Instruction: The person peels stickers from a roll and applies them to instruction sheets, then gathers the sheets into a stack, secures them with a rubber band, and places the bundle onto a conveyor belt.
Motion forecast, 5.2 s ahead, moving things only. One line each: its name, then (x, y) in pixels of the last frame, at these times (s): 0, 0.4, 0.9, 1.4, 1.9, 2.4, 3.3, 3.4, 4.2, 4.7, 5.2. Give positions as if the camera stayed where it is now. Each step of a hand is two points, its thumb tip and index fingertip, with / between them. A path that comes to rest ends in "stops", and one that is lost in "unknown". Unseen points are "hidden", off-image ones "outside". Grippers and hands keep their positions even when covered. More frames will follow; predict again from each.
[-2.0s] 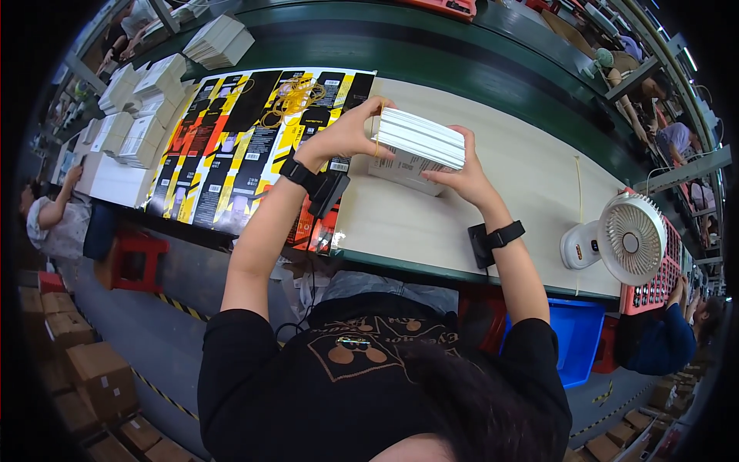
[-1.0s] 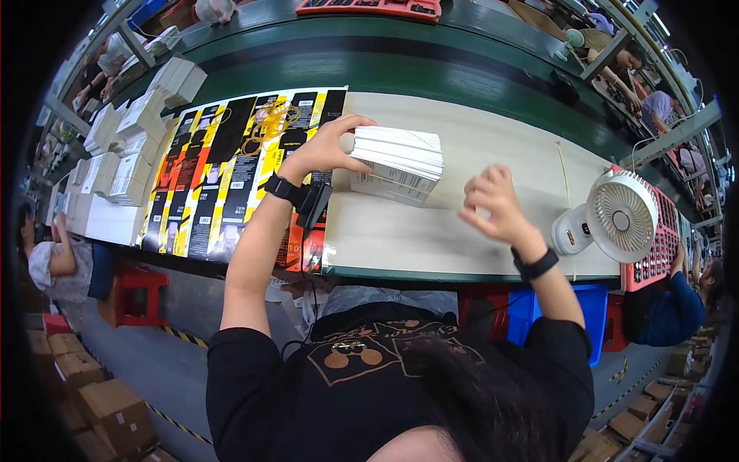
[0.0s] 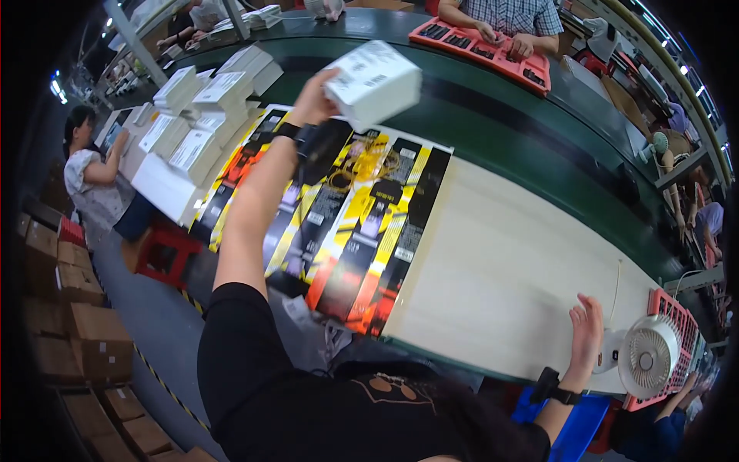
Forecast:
banded bundle of white instruction sheets: (373, 83) (303, 79) (304, 71) (250, 69) (250, 69) (250, 69) (250, 69) (250, 69) hidden hidden hidden
stack of white instruction sheets: (223, 92) (223, 92) (223, 92) (223, 92) (223, 92) (217, 100) (189, 113) (206, 101) (464, 307) (452, 303) (451, 322)
yellow rubber band: hidden hidden hidden hidden hidden hidden hidden hidden (471, 273) (465, 282) (476, 307)
left hand: (338, 69)/(346, 78) (279, 65)/(283, 70) (320, 53)/(298, 63) (209, 155)/(216, 155) (236, 80)/(247, 98) (227, 85)/(242, 80) (196, 103)/(211, 101) (212, 95)/(225, 99) (438, 293)/(446, 242) (451, 323)/(417, 259) (444, 327)/(427, 291)
right hand: (596, 309)/(589, 298) (586, 328)/(580, 321) (592, 329)/(580, 321) (576, 317)/(566, 310) (587, 336)/(580, 329) (588, 338)/(576, 327) (583, 350)/(578, 341) (584, 358)/(580, 349) (491, 318)/(533, 280) (470, 300)/(487, 292) (489, 311)/(488, 315)

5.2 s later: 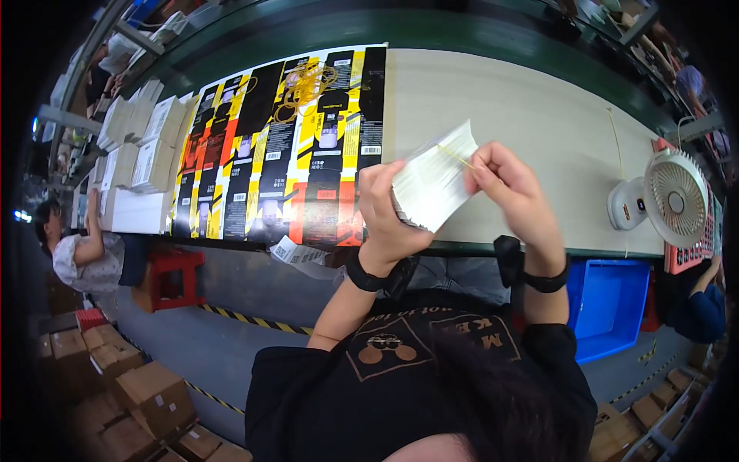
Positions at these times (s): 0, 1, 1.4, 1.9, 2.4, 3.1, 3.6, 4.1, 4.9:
stack of white instruction sheets: (434, 179) (417, 208) (337, 213) (336, 215) (468, 183) (470, 188) (472, 189) stops
yellow rubber band: (460, 159) (486, 169) (417, 108) hidden hidden hidden hidden hidden hidden
left hand: (440, 204)/(397, 160) (417, 226)/(374, 186) (382, 238)/(305, 192) (376, 244)/(299, 201) (472, 225)/(424, 165) (431, 225)/(423, 168) (431, 220)/(423, 168) unknown
right hand: (476, 158)/(477, 166) (492, 150)/(489, 166) (416, 95)/(417, 107) (340, 50)/(345, 37) (483, 225)/(475, 197) (455, 251)/(459, 209) (458, 254)/(463, 214) unknown

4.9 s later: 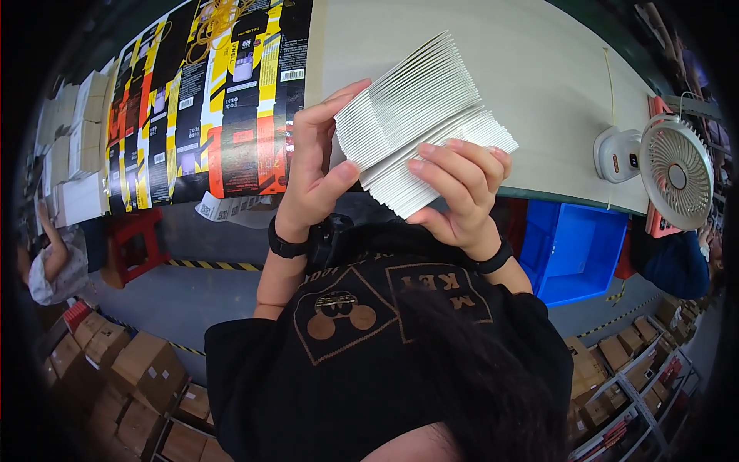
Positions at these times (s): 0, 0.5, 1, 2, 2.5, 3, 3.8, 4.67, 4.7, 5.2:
stack of white instruction sheets: (421, 125) (419, 123) (417, 123) (397, 110) (403, 66) (434, 63) (439, 86) (412, 114) (414, 118) (415, 128)
right hand: (404, 220)/(409, 164) (399, 228)/(408, 163) (400, 228)/(405, 161) (445, 177)/(423, 157) (472, 115)/(502, 88) (424, 37)/(462, 7) (423, 118)/(426, 18) (509, 143)/(479, 71) (514, 148)/(481, 72) (506, 188)/(466, 81)

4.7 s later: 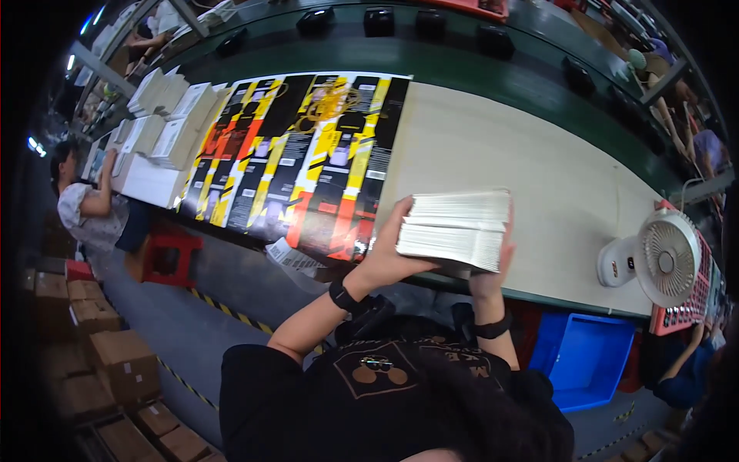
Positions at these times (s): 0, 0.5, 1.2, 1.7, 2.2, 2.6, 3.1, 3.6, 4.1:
stack of white instruction sheets: (455, 231) (453, 240) (395, 216) (327, 180) (363, 188) (387, 196) (436, 222) stops
white printed instruction sheet: hidden hidden hidden hidden hidden (400, 200) (535, 245) stops
left hand: (438, 266)/(416, 192) (433, 270)/(418, 193) (390, 222)/(382, 192) (314, 169)/(314, 168) (342, 167)/(341, 159) (325, 189)/(335, 144) (256, 236)/(262, 170) (261, 247)/(247, 237) (260, 241)/(263, 240)
right hand: (519, 248)/(507, 196) (511, 275)/(496, 203) (456, 212)/(454, 185) (337, 198)/(379, 161) (391, 201)/(413, 179) (533, 239)/(515, 208) (594, 304)/(591, 269) (599, 303)/(593, 265) (571, 285)/(572, 269)

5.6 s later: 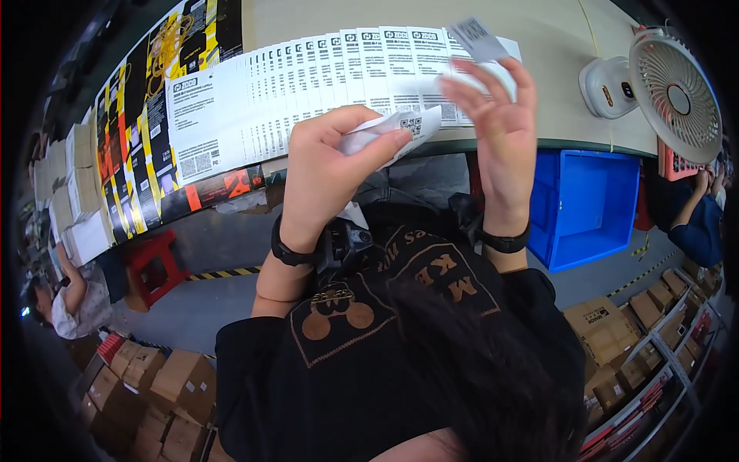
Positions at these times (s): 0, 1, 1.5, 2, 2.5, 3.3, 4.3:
white strip of QR stickers: (395, 131) (485, 171) (478, 170) (472, 170) (456, 171) (453, 171) (460, 165)
QR code sticker: (477, 39) (532, 40) (527, 42) (524, 44) (521, 46) (453, 86) hidden
QR code sticker: (412, 125) (490, 84) (483, 85) (482, 81) (513, 82) hidden (533, 88)
white printed instruction sheet: (485, 69) (485, 69) (485, 69) (481, 79) (509, 80) (532, 83) (532, 83)
white printed instruction sheet: (431, 64) (431, 64) (431, 64) (431, 64) (431, 64) (431, 64) (489, 65)
left hand: (403, 143)/(393, 131) (482, 166)/(472, 167) (463, 173)/(455, 176) (459, 174)/(453, 174) (446, 173)/(439, 175) (444, 175)/(438, 175) (429, 168)/(425, 169)
right hand: (478, 93)/(493, 53) (508, 83)/(540, 57) (498, 85)/(527, 55) (508, 76)/(533, 47) (502, 96)/(526, 67) (469, 80)/(473, 82) (447, 115)/(450, 76)

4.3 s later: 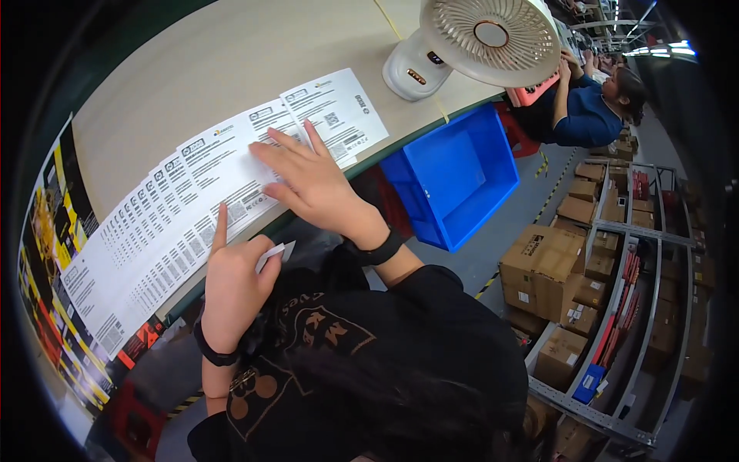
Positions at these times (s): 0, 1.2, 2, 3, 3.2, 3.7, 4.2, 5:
white strip of QR stickers: (277, 253) (247, 233) (255, 225) (268, 245) (268, 245) (263, 257) stops
QR code sticker: hidden (252, 127) (287, 114) (266, 94) (264, 96) (243, 97) (236, 132) (230, 183)
QR code sticker: hidden (262, 219) (271, 191) (247, 169) (246, 169) (239, 168) hidden hidden
white printed instruction sheet: (231, 173) (231, 173) (231, 173) (231, 173) (231, 173) (235, 170) (263, 150) (246, 135)
left hand: (272, 252)/(269, 255) (261, 238)/(248, 235) (261, 228)/(250, 235) (267, 246)/(258, 253) (267, 247)/(258, 254) (262, 260)/(253, 264) (260, 261)/(252, 271) (261, 264)/(252, 272)
right hand: (264, 197)/(250, 160) (279, 197)/(288, 133) (282, 178)/(305, 117) (259, 156)/(279, 106) (258, 157)/(276, 108) (247, 163)/(249, 118) (263, 173)/(256, 138) (241, 174)/(248, 170)

